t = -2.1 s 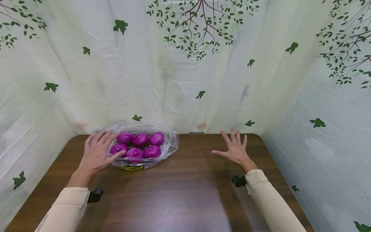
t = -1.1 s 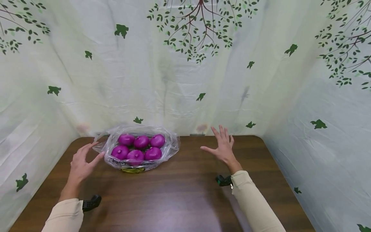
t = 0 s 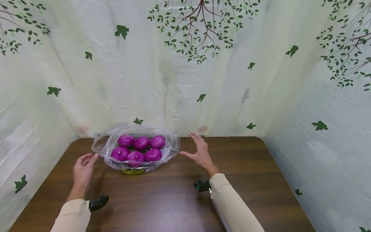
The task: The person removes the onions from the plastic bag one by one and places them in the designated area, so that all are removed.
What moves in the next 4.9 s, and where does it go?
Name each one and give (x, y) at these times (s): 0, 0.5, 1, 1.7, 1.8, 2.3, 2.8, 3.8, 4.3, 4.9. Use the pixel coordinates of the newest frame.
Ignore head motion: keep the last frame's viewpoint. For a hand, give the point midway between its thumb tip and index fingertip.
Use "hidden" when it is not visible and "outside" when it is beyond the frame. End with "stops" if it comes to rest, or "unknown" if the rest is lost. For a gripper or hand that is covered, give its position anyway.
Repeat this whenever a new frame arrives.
purple onion: (153, 155) (153, 155) (153, 155) (153, 155) (153, 155) (153, 155) (152, 156) (154, 152) (161, 153) (172, 151)
left hand: (90, 154) (97, 153) (98, 151) (97, 152) stops
right hand: (180, 143) (166, 148) (155, 150) (150, 152) (150, 152) (150, 153) (148, 154) (150, 151) (157, 152) (168, 151)

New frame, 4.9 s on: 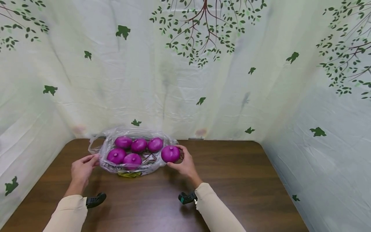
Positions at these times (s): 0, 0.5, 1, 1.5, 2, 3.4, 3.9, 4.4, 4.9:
purple onion: (170, 154) (181, 153) (188, 154) (193, 156) (193, 158) stops
right hand: (167, 154) (176, 154) (184, 155) (187, 156) (188, 158) (188, 160) (190, 156) (183, 149) (165, 149)

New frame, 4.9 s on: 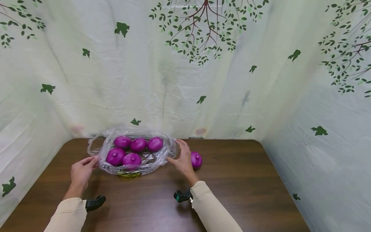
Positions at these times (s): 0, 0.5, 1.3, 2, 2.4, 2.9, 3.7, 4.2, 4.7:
right hand: (165, 149) (152, 150) (141, 151) (132, 157) (129, 158) (127, 159) (125, 162) (125, 162) (128, 159)

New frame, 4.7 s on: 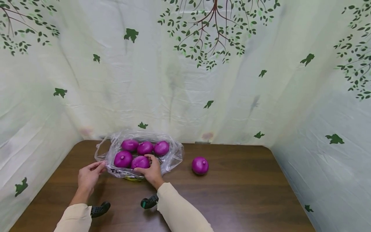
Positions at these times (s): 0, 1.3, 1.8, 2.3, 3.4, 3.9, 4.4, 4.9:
purple onion: (140, 164) (161, 162) (187, 160) (202, 158) (220, 162) (221, 165) stops
right hand: (135, 162) (157, 158) (183, 157) (198, 155) (216, 160) (216, 162) stops

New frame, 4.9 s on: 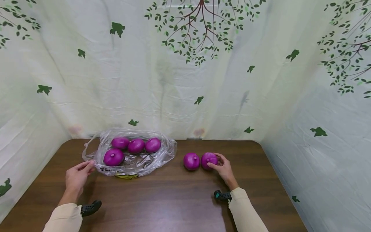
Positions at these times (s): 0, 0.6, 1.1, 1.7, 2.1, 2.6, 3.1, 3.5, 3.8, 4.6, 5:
right hand: (205, 158) (206, 158) (206, 157) (211, 155) (211, 148) (197, 145) (181, 145) (167, 146) (157, 147) (148, 148) (146, 146)

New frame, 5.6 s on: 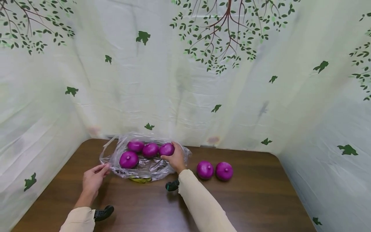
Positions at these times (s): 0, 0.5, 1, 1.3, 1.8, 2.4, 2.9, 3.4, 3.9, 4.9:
purple onion: (167, 150) (166, 152) (165, 152) (165, 151) (169, 153) (175, 158) (182, 159) (189, 160) (201, 160) (224, 162)
right hand: (161, 149) (161, 150) (160, 152) (160, 151) (163, 153) (169, 156) (177, 158) (183, 159) (196, 159) (219, 161)

